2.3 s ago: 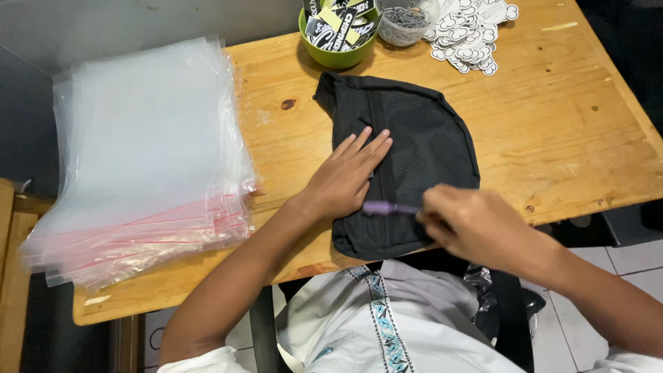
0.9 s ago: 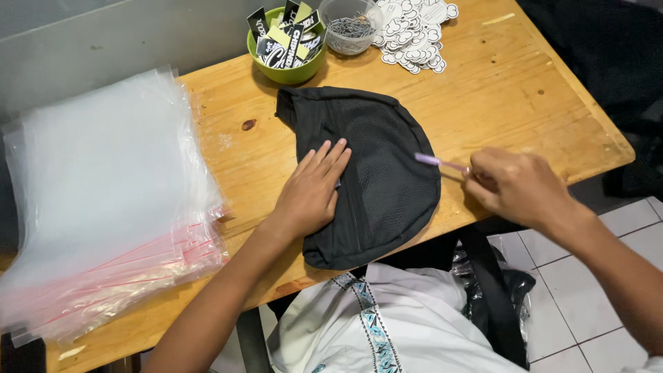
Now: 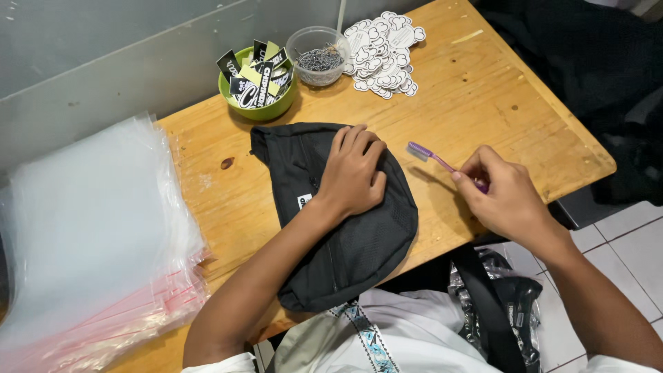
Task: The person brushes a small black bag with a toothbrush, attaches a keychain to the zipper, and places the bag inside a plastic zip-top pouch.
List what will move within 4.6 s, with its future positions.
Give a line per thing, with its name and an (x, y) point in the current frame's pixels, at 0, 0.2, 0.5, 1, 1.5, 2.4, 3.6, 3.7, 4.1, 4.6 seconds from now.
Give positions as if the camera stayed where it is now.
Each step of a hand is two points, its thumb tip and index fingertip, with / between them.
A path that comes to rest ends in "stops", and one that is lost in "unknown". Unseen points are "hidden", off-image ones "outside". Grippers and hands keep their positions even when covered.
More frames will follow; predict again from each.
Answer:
small black zippered bag: (337, 216) (338, 216) (337, 214) (332, 216) (335, 213) (329, 213) (322, 209) stops
purple toothbrush: (456, 172) (427, 159) (413, 156) (496, 232) (422, 206) (398, 206) (341, 137) (342, 144) (343, 128) (321, 195)
left hand: (379, 170)/(382, 150) (370, 168)/(378, 152) (368, 165)/(376, 153) (401, 199)/(414, 202) (388, 197)/(403, 199) (291, 219)/(303, 202) (275, 192)/(271, 207) (276, 198)/(270, 212) (274, 200)/(268, 210) (268, 204)/(266, 208)
right hand: (458, 176)/(466, 180) (425, 163)/(432, 163) (411, 160)/(421, 159) (499, 238)/(505, 239) (422, 210)/(429, 211) (412, 209)/(389, 201) (320, 156)/(350, 141) (323, 161)/(352, 150) (331, 143)/(353, 133) (320, 204)/(312, 195)

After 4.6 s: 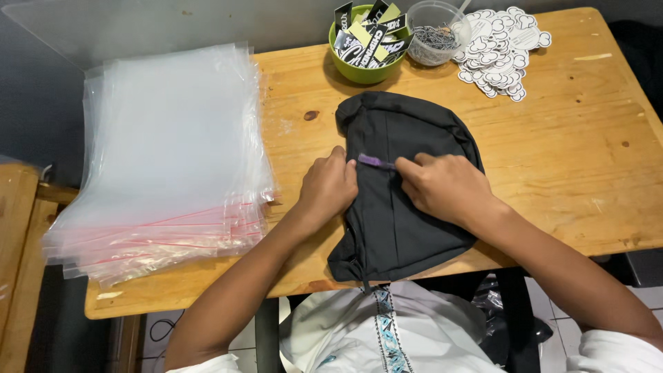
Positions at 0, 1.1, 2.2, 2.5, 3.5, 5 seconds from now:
small black zippered bag: (404, 186) (409, 190) (410, 194) (409, 197) (411, 198) (406, 193)
purple toothbrush: (411, 170) (411, 148) (468, 128) (520, 193) (485, 281) (565, 263)
left hand: (351, 164)/(343, 168) (355, 173)/(345, 173) (407, 207)/(426, 173) (407, 208)/(423, 177) (410, 211)/(426, 179) (429, 242)/(416, 243)
right hand: (407, 179)/(401, 168) (411, 158)/(410, 151) (468, 141)/(466, 135) (518, 208)/(527, 201) (486, 289)/(493, 288) (561, 269)/(569, 270)

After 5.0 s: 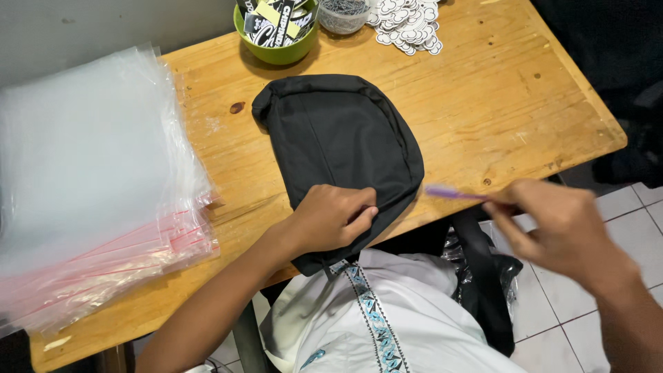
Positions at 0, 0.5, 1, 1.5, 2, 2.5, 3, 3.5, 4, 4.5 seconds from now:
small black zippered bag: (340, 168) (343, 175) (337, 176) (337, 178) (337, 184) (340, 180) (338, 182) (338, 181) (331, 167) (346, 118)
purple toothbrush: (491, 200) (430, 157) (407, 94) (461, 180) (421, 130) (428, 118) (441, 170) (392, 177) (302, 168) (369, 73)
left hand: (371, 210)/(359, 214) (375, 217)/(389, 168) (370, 216)/(382, 172) (371, 217)/(381, 172) (364, 117)/(373, 110) (363, 95)/(369, 104) (371, 101)/(373, 106) (304, 104)/(314, 97) (217, 134)/(228, 129) (216, 158)/(214, 146)
right hand: (489, 206)/(496, 205) (434, 170)/(430, 153) (403, 101)/(405, 95) (462, 189)/(467, 183) (404, 148)/(421, 148) (413, 134)/(423, 124) (441, 180)/(440, 173) (387, 195)/(401, 184) (277, 185)/(311, 176) (369, 99)/(377, 105)

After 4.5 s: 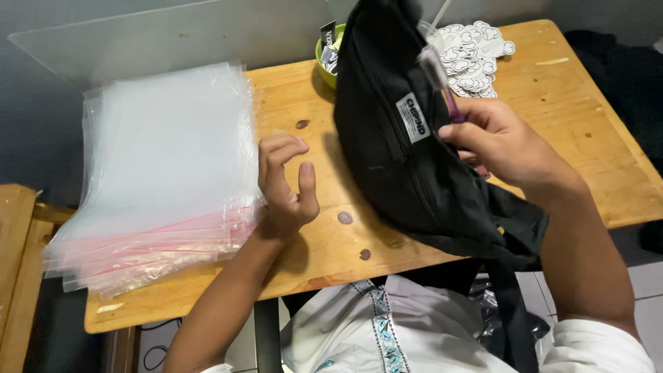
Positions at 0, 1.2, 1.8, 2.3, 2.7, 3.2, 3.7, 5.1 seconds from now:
small black zippered bag: (412, 145) (383, 184) stops
purple toothbrush: (453, 109) (435, 120) (507, 112) (552, 119) (558, 125) stops
metal ball chain: hidden hidden hidden hidden hidden hidden (410, 43) (422, 131)
left hand: (303, 162)/(304, 151) (382, 227)/(397, 203) (382, 227)/(403, 194) (399, 211)/(409, 184) (369, 89)/(368, 62) (364, 93)/(358, 75) (401, 74)/(397, 52) (346, 107)/(399, 138)
right hand: (441, 132)/(448, 138) (431, 123)/(429, 117) (505, 116)/(506, 115) (522, 105)/(535, 92) (426, 45)/(423, 47) (407, 33)/(408, 39) (408, 13)/(409, 16) (415, 135)/(418, 127)

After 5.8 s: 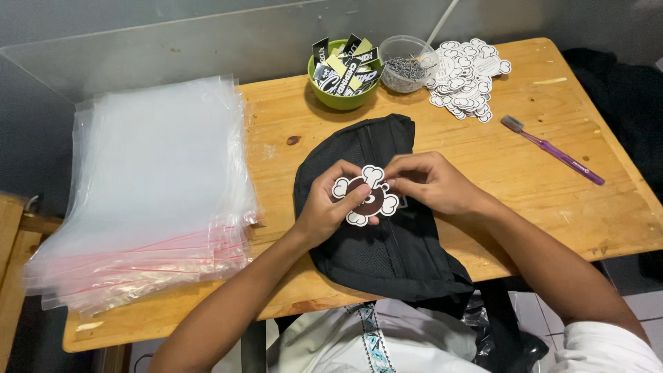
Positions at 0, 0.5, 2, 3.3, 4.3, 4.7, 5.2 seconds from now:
metal ball chain: (386, 184) (387, 184) (387, 187) (397, 172) (432, 249) (431, 254) (458, 260)
cartoon crossbones keychain tag: (365, 195) (375, 192) (371, 194) (364, 194) (436, 275) (428, 256) (428, 256)
left hand: (374, 191)/(374, 180) (368, 186)/(368, 178) (374, 190)/(371, 182) (365, 183)/(365, 174) (430, 265)/(438, 239) (405, 224)/(409, 192) (460, 269)/(453, 265)
right hand: (386, 184)/(373, 181) (387, 187)/(381, 186) (384, 190)/(382, 190) (411, 155)/(409, 153) (452, 248)/(449, 246) (452, 240)/(450, 231) (463, 267)/(465, 260)

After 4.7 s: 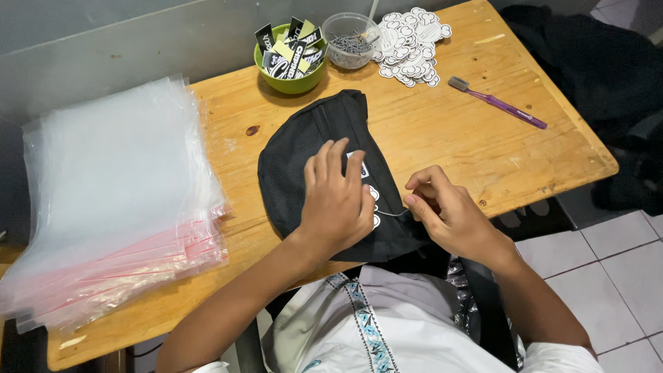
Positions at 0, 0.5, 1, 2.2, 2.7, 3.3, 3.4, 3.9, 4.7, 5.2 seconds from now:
metal ball chain: (393, 213) (416, 214) (420, 226) (407, 217) (410, 218) (412, 212) (414, 212) (414, 214) (410, 210) (410, 205)
left hand: (363, 188)/(362, 158) (419, 222)/(413, 220) (422, 225)/(411, 224) (407, 214)/(403, 216) (411, 213)/(405, 216) (412, 212)/(408, 211) (410, 212)/(407, 211) (410, 212)/(410, 209) (408, 210)/(412, 209) (406, 207)/(410, 203)
right hand: (410, 197)/(407, 189) (422, 219)/(422, 212) (421, 254)/(426, 214) (417, 232)/(413, 222) (413, 228)/(413, 226) (430, 218)/(423, 212) (428, 219)/(431, 199) (425, 216)/(429, 196) (413, 215)/(410, 207) (431, 197)/(428, 194)

